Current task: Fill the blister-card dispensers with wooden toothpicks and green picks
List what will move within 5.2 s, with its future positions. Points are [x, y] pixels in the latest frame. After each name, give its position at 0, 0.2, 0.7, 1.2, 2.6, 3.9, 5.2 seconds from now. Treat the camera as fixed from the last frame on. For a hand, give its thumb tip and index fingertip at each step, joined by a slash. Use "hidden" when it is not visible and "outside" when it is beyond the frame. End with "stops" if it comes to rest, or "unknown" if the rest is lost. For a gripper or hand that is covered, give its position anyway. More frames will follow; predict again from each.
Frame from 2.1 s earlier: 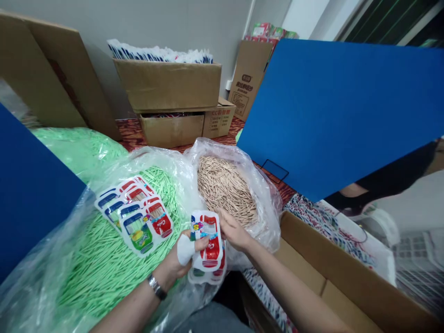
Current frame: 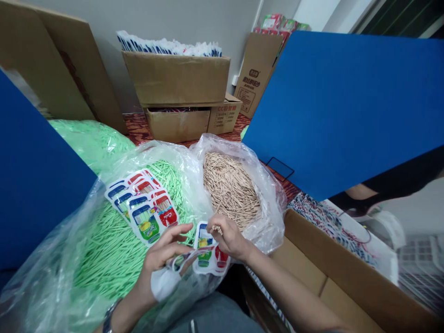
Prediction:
red and green soda-print pouch: [186, 262] [187, 247] [185, 244] [186, 245] [180, 243] [180, 231] [152, 232]
bunch of tan wooden toothpicks: [216, 229] [218, 230] [220, 233] [222, 240] [233, 216] [192, 216] hidden
left hand: [192, 257]/[197, 252] [191, 253]/[194, 247] [191, 253]/[191, 246] [193, 258]/[192, 249] [189, 253]/[187, 247] [186, 239]/[185, 236] [159, 241]/[152, 247]
right hand: [211, 231]/[209, 231] [211, 232]/[209, 232] [212, 236]/[210, 235] [215, 242]/[212, 241] [229, 209]/[227, 209] [194, 220]/[189, 212] [152, 236]/[158, 236]

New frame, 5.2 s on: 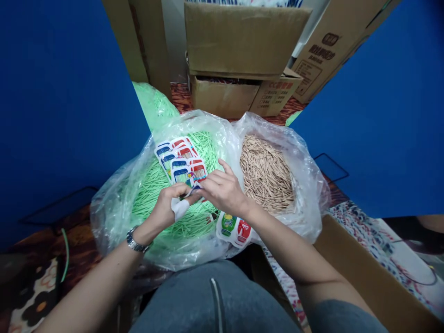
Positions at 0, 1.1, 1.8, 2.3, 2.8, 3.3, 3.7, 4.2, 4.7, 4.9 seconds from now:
red and green soda-print pouch: [195, 188] [177, 185] [176, 186] [179, 188] [180, 187] [180, 188] stops
left hand: [199, 197]/[192, 201] [180, 193]/[168, 202] [180, 195]/[167, 204] [182, 195]/[168, 204] stops
right hand: [197, 190]/[200, 193] [196, 216]/[190, 215] [194, 219]/[196, 216] [206, 211]/[210, 210] [199, 214]/[202, 209] [200, 202]/[200, 203] [198, 216]/[197, 211] [197, 215]/[192, 212] [201, 204]/[201, 205] [198, 215]/[196, 211]

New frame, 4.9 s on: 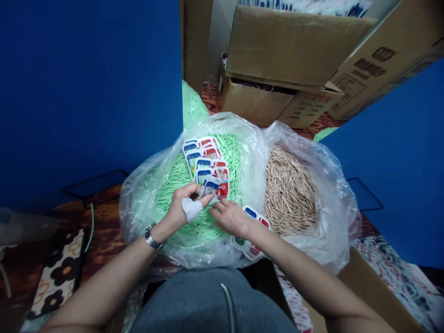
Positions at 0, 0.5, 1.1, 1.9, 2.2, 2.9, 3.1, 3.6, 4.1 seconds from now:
red and green soda-print pouch: [210, 189] [210, 189] [208, 180] [209, 175] [208, 182] [221, 188] [223, 189] [221, 186] [215, 185]
bunch of green picks: hidden [210, 221] [225, 213] [224, 205] [238, 193] [260, 174] [240, 181] hidden hidden
left hand: [211, 196]/[197, 202] [210, 196]/[197, 202] [210, 187]/[198, 193] [212, 184]/[202, 191] [211, 188]/[204, 193] [225, 201]/[221, 203] [223, 200]/[219, 201] [209, 190]/[210, 200] [218, 210]/[222, 204]
right hand: [216, 216]/[214, 212] [210, 218]/[212, 217] [228, 218]/[234, 224] [221, 210]/[224, 214] [236, 195]/[231, 197] [253, 176]/[242, 175] [254, 187]/[244, 166] [243, 173]/[245, 174] [229, 177]/[230, 171]

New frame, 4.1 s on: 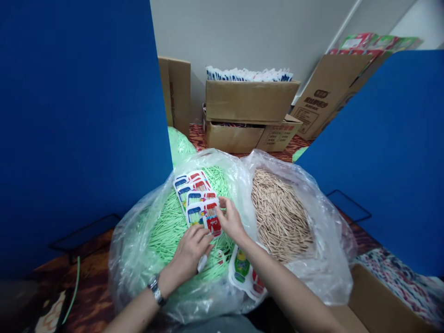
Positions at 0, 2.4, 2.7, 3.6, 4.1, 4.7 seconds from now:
red and green soda-print pouch: [249, 270] [246, 265] [243, 257] stops
left hand: [210, 243]/[214, 236] [247, 268]/[243, 270] [246, 260]/[241, 265] [246, 257]/[242, 264] [248, 263]/[240, 264] [249, 266]/[237, 266]
right hand: [217, 207]/[217, 200] [254, 233]/[252, 236] [251, 234]/[249, 237] [258, 239]/[258, 230] [250, 252]/[249, 258] [278, 213]/[277, 210]

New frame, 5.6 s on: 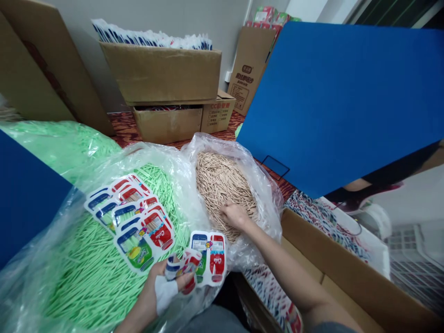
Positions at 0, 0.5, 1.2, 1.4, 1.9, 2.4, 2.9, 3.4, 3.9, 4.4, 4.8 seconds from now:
red and green soda-print pouch: [182, 267] [185, 269] [187, 271] [189, 271] [189, 265] [190, 259] [198, 240] [199, 242] [188, 243] [209, 230] [189, 235]
bunch of tan wooden toothpicks: hidden hidden hidden hidden [236, 209] [229, 212] [217, 223] [212, 221] [219, 214] [222, 215] [225, 215]
left hand: [193, 273]/[183, 279] [196, 276]/[188, 279] [196, 277]/[192, 279] [197, 277]/[191, 280] [197, 268]/[195, 272] [202, 267]/[201, 262] [208, 240]/[206, 227] [207, 237]/[207, 219] [200, 248]/[198, 242] [219, 234]/[219, 229] [203, 242]/[197, 242]
right hand: [223, 214]/[223, 215] [228, 206]/[235, 202] [230, 204]/[232, 201] [233, 202]/[233, 200] [233, 204]/[235, 210] [225, 206]/[223, 210] [220, 226]/[216, 226] [214, 236]/[209, 232] [218, 215]/[212, 214] [206, 242]/[205, 237] [222, 206]/[219, 209]

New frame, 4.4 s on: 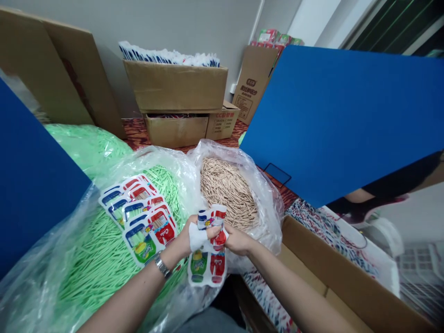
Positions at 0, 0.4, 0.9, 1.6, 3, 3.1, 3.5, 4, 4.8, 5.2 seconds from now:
red and green soda-print pouch: [212, 227] [193, 231] [198, 238] [199, 239] [194, 235] [192, 235] [186, 229] [160, 236] [166, 233] [170, 233]
bunch of tan wooden toothpicks: [224, 214] [227, 215] [225, 204] [219, 212] [202, 228] hidden hidden hidden hidden hidden
left hand: [221, 230]/[222, 226] [206, 238]/[201, 238] [206, 243]/[197, 252] [195, 240]/[195, 248] [199, 239]/[193, 245] [198, 240]/[192, 244] [177, 240]/[173, 248] [160, 247]/[150, 257] [164, 247]/[152, 258] [167, 247]/[155, 257]
right hand: [208, 239]/[208, 235] [225, 206]/[222, 209] [222, 204]/[215, 205] [218, 210]/[211, 210] [208, 225]/[200, 206] [202, 228]/[193, 210] [190, 230]/[190, 220] [172, 242]/[166, 233] [182, 273]/[182, 266] [183, 272]/[184, 267]

